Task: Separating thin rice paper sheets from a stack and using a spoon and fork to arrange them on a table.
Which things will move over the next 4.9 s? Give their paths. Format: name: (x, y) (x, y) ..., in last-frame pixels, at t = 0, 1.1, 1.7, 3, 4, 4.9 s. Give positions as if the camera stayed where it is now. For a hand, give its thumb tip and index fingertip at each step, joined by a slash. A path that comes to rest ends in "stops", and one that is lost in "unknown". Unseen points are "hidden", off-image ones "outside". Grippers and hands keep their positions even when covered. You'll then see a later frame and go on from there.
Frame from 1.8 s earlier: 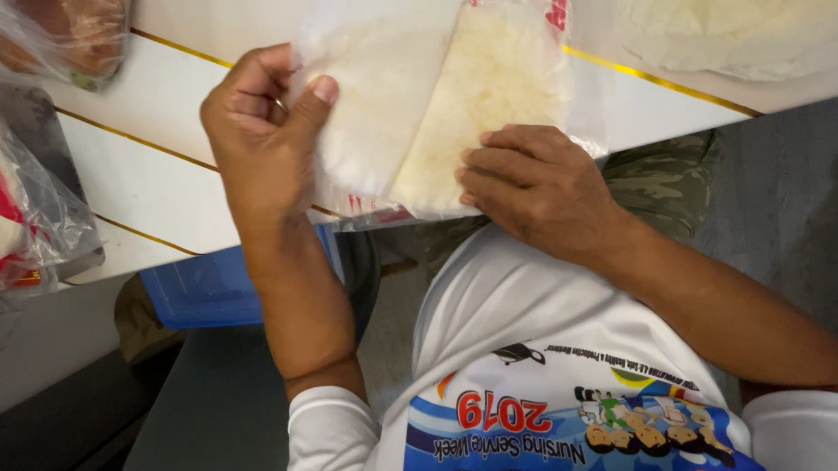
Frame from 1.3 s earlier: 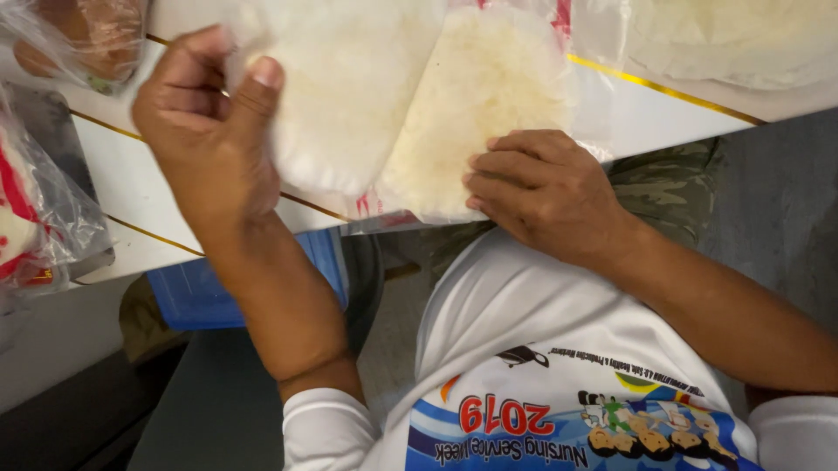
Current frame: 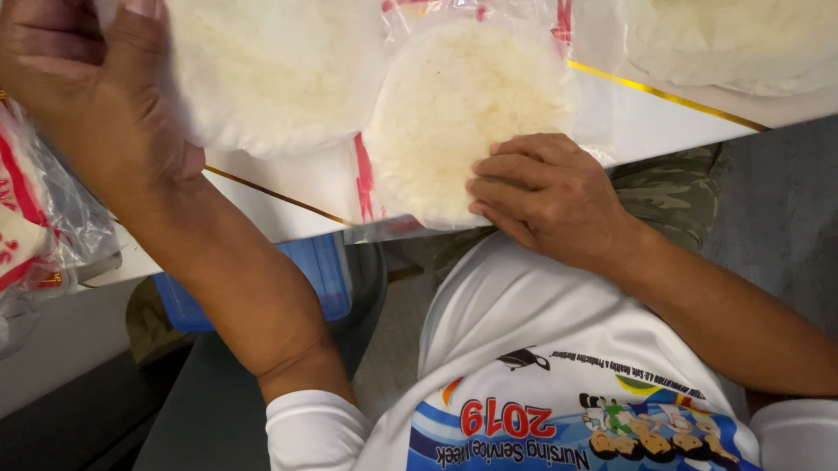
thin round rice paper sheet: (268, 55) (756, 52) stops
left hand: outside (537, 174)/(532, 129) (536, 207)/(545, 189) (546, 217)/(545, 189) (543, 216)/(543, 200) (534, 213)/(535, 192)
right hand: (471, 201)/(470, 186) (557, 187)/(555, 140) (567, 176)/(559, 139) (551, 233)/(550, 206) (549, 219)/(540, 210) (553, 214)/(548, 209)

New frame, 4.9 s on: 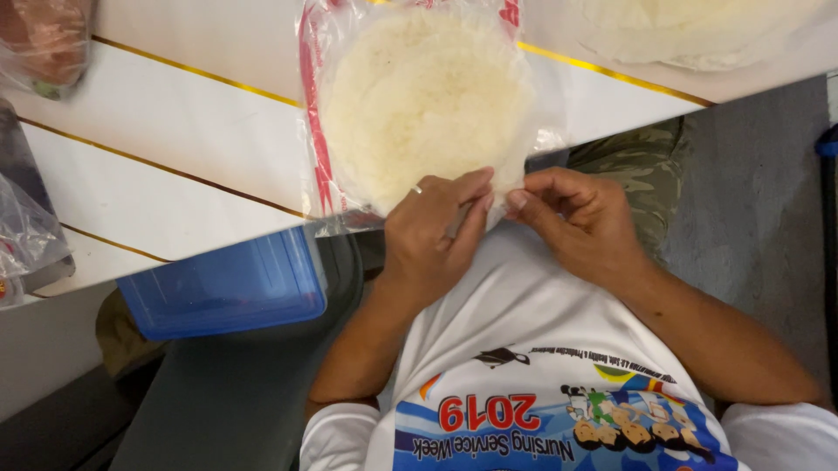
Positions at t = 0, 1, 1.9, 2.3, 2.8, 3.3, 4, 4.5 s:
left hand: (490, 197)/(488, 175) (497, 222)/(487, 201) (474, 207)/(474, 203) (471, 206)/(473, 205) (470, 201)/(469, 201) (453, 197)/(457, 182) (482, 215)/(481, 189) (472, 210)/(474, 189)
right hand: (513, 198)/(508, 194) (498, 213)/(498, 197) (491, 204)/(490, 198) (489, 207)/(491, 200) (494, 203)/(499, 206) (495, 203)/(507, 211) (494, 209)/(492, 195) (497, 207)/(497, 197)

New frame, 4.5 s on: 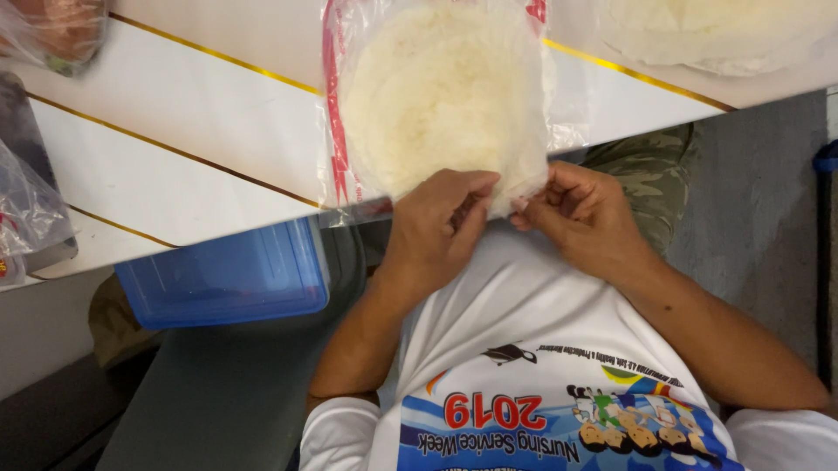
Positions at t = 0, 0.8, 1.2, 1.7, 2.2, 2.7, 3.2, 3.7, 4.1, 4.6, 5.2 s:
left hand: (492, 203)/(495, 182) (496, 193)/(504, 164) (492, 193)/(495, 167) (488, 194)/(490, 171) (495, 197)/(495, 176) (492, 193)/(492, 182) stops

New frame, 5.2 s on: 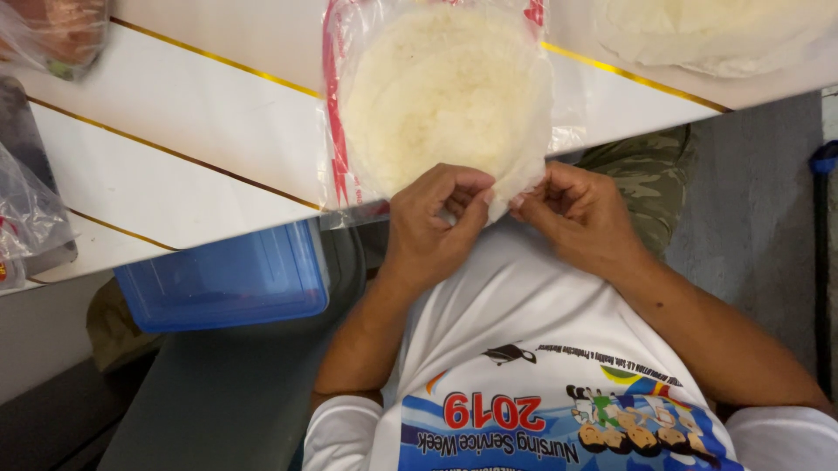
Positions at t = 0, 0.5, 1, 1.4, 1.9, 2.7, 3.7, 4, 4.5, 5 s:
left hand: (488, 191)/(488, 184) (488, 191)/(488, 184) (492, 193)/(490, 183) (492, 194)/(490, 184) (413, 171)/(409, 150) (511, 183)/(508, 163) (527, 188)/(528, 171) (529, 189)/(530, 172) (524, 187)/(525, 170) (513, 189)/(511, 169)
right hand: (509, 200)/(513, 198) (510, 200)/(515, 198) (510, 205)/(515, 187) (522, 182)/(517, 174) (529, 175)/(530, 172) (527, 179)/(527, 175) (540, 193)/(549, 174) (530, 206)/(539, 175) (528, 189)/(539, 186) (531, 189)/(540, 186)

